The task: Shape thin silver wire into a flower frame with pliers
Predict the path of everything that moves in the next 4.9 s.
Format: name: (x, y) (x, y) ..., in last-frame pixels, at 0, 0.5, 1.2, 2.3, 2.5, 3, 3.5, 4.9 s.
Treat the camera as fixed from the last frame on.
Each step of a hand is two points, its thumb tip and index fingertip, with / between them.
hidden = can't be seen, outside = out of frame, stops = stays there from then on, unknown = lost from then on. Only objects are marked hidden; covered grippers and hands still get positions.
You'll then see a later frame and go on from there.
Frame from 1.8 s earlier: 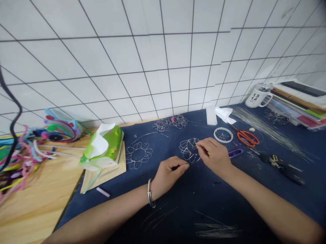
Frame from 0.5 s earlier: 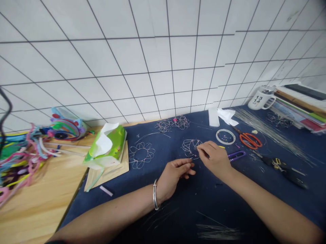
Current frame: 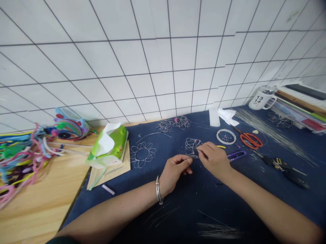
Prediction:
left hand: (191, 160)/(192, 161) (190, 161)/(191, 158) (190, 159)/(185, 164) (187, 160)/(189, 160) (188, 159)/(189, 159) (187, 156)/(188, 154) (186, 156)/(186, 154) (190, 164)/(192, 166)
right hand: (202, 151)/(197, 150) (203, 150)/(199, 149) (200, 153)/(198, 154) (200, 152)/(196, 152) (200, 153)/(196, 153) (202, 152)/(195, 149) (202, 156)/(195, 152) (197, 161)/(193, 158)

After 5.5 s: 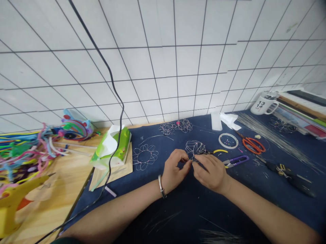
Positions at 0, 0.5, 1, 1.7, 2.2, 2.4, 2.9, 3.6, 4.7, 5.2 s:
silver wire flower frame: (195, 149) (194, 149) (194, 147) (193, 159) (193, 159) (194, 159) (197, 158) (194, 161) (193, 173) (194, 171)
left hand: (190, 161)/(189, 161) (189, 158)/(190, 159) (189, 157)/(190, 158) (188, 157)/(190, 158) (188, 157)/(190, 157) (186, 156)/(189, 153) (189, 164)/(192, 155) (186, 156)/(187, 151) (189, 159)/(190, 155) (190, 161)/(190, 158)
right hand: (197, 168)/(193, 165) (197, 166)/(194, 164) (201, 160)/(197, 156) (199, 156)/(197, 148) (199, 155)/(197, 148) (200, 153)/(198, 148) (202, 152)/(200, 152) (201, 154)/(200, 155) (196, 164)/(193, 157) (198, 161)/(195, 159)

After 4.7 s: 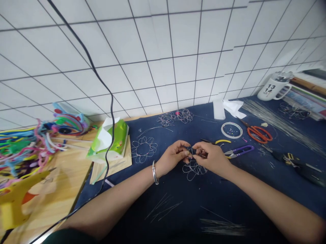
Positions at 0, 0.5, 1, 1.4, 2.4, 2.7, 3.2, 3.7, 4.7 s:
silver wire flower frame: (194, 165) (194, 163) (193, 165) (193, 166) (193, 166) (193, 164) (188, 161) stops
left hand: (189, 151)/(190, 147) (190, 154)/(190, 150) (190, 154)/(191, 156) (191, 154)/(190, 157) (190, 154)/(190, 157) (189, 154)/(190, 155) (187, 148)/(187, 151) stops
right hand: (196, 156)/(194, 149) (199, 153)/(195, 151) (198, 155)/(194, 152) (196, 158)/(192, 153) (197, 155)/(194, 152) (198, 156)/(194, 155) (197, 157)/(191, 157) (194, 161)/(192, 159) (195, 159)/(196, 160)

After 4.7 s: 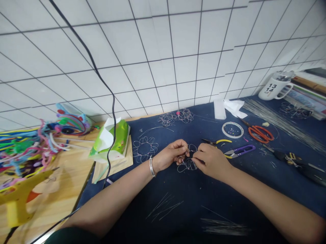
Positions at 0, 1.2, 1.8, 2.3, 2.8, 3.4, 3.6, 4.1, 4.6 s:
right hand: (196, 158)/(197, 159) (198, 156)/(196, 144) (202, 147)/(196, 147) (196, 156)/(195, 152) (199, 153)/(197, 153) (198, 148)/(198, 151) (198, 149)/(197, 149) (198, 154)/(196, 147) (196, 155)/(196, 154)

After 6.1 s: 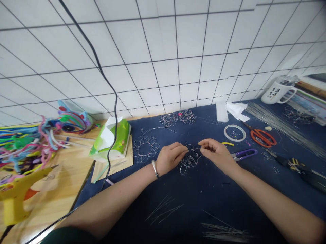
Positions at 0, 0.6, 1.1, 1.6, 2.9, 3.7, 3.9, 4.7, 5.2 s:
silver wire flower frame: (189, 159) (191, 157) (193, 156) (190, 162) (189, 158) (190, 151) stops
right hand: (203, 150)/(200, 145) (204, 149)/(201, 146) (205, 148)/(202, 146) (201, 150)/(198, 149) (200, 156)/(196, 151) (199, 162)/(191, 160) (199, 161)/(191, 160) (199, 161)/(191, 159) (199, 160)/(195, 158)

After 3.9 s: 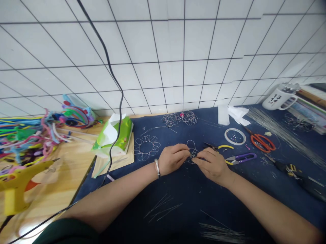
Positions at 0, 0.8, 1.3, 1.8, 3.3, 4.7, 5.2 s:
left hand: (187, 156)/(190, 154) (188, 156)/(190, 153) (186, 156)/(191, 154) (186, 155)/(191, 153) (186, 156)/(191, 154) (187, 150)/(188, 152) (185, 148)/(185, 149)
right hand: (199, 162)/(192, 161) (200, 162)/(192, 160) (200, 161)/(197, 159) (205, 149)/(202, 153) (207, 150)/(207, 151) (195, 162)/(193, 156) (201, 159)/(196, 154)

